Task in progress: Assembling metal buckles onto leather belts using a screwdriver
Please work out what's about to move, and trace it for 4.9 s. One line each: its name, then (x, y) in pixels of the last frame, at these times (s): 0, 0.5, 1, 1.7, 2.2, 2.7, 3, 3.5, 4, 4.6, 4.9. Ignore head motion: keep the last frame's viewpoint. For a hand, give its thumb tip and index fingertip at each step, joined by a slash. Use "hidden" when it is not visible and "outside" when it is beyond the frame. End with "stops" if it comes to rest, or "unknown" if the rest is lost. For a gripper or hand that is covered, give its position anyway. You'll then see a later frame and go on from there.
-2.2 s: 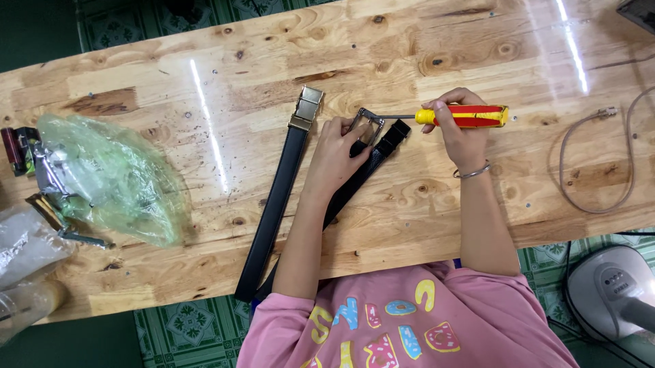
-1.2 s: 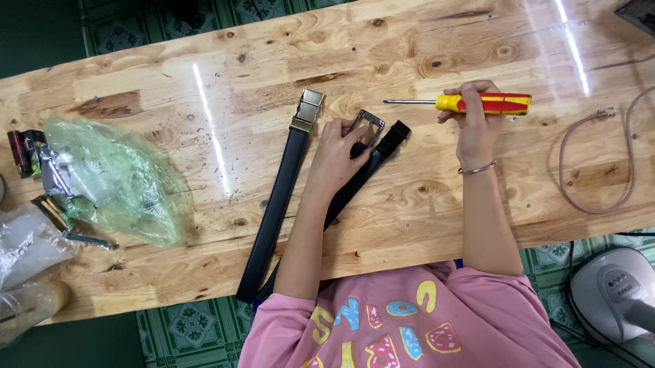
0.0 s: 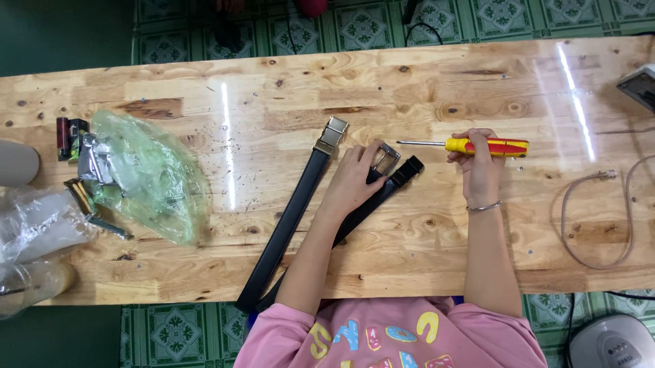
red and yellow screwdriver: (469, 146) (476, 146) (476, 144) (483, 141) (484, 140) (481, 143) (482, 140) (467, 142) (460, 144) (467, 143) (472, 141)
left hand: (385, 180)/(381, 141) (385, 181)/(381, 140) (390, 177)/(382, 142) outside outside (495, 270)/(573, 251) (466, 254)/(522, 225) (323, 151)/(336, 125) (330, 155)/(341, 130) (341, 157)/(333, 129) (377, 171)/(374, 165)
right hand: (471, 132)/(470, 135) (479, 131)/(478, 133) (481, 130)/(481, 133) (492, 128)/(490, 131) (492, 126)/(489, 130) (491, 127)/(489, 132) (491, 127)/(489, 132) (478, 129)/(471, 132) (471, 130)/(463, 133) (481, 129)/(470, 132) (487, 128)/(476, 131)

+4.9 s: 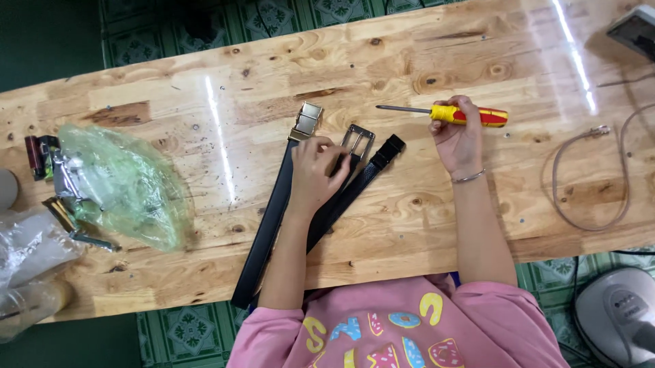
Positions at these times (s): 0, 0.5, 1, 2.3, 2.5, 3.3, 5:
red and yellow screwdriver: (449, 113) (440, 126) (433, 138) (430, 139) (428, 139) (424, 145) (429, 141)
left hand: (350, 158)/(346, 152) (358, 171)/(343, 158) (356, 165)/(345, 158) (351, 158)/(347, 156) stops
right hand: (463, 98)/(453, 101) (440, 109)/(439, 114) (421, 124)/(420, 131) (431, 122)/(426, 130) (427, 122)/(424, 130) (415, 129)/(414, 138) (431, 124)/(424, 134)

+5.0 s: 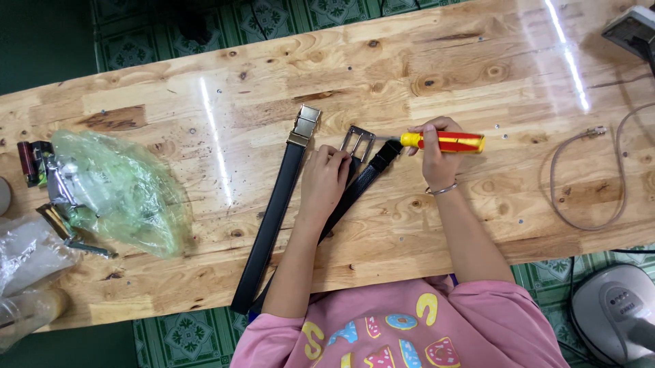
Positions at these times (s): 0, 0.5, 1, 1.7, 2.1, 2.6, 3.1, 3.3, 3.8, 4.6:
right hand: (432, 124)/(425, 135) (442, 116)/(435, 125) (439, 115)/(432, 124) (439, 116)/(432, 123) (437, 115)/(431, 123) (437, 114)/(430, 123) (443, 113)/(437, 120) (438, 116)/(434, 124) (438, 114)/(433, 122) (433, 117)/(427, 127)

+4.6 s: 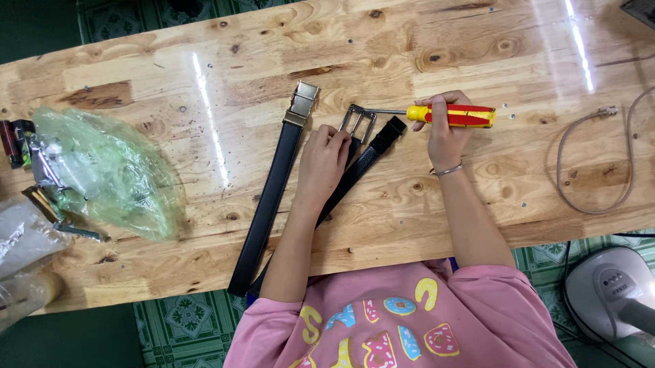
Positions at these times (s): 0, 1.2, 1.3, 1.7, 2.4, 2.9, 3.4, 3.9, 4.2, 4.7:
red and yellow screwdriver: (434, 114) (468, 108) (472, 106) (481, 103) (482, 108) (466, 110) (464, 108) (461, 101) stops
left hand: (349, 142)/(346, 139) (353, 140)/(357, 135) (352, 142)/(358, 136) (353, 144)/(366, 135) (353, 146)/(364, 136) (393, 163)/(373, 138) (387, 159)/(372, 140) (387, 152)/(374, 138) stops
right hand: (439, 95)/(432, 106) (486, 90)/(475, 98) (491, 88)/(481, 95) (502, 84)/(493, 91) (504, 84)/(491, 92) (478, 84)/(473, 90) (479, 83)/(474, 89) (483, 73)/(471, 87) stops

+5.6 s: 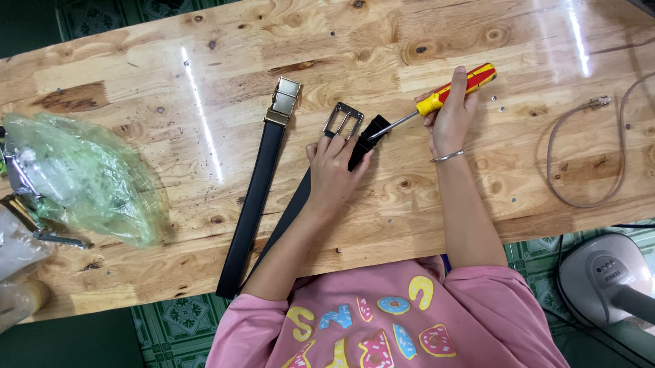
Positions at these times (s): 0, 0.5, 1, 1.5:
red and yellow screwdriver: (440, 98) (451, 94) (467, 89) (471, 91)
right hand: (463, 67)/(451, 84) (480, 65)/(472, 75) (502, 66)/(485, 78) (506, 69)/(488, 82)

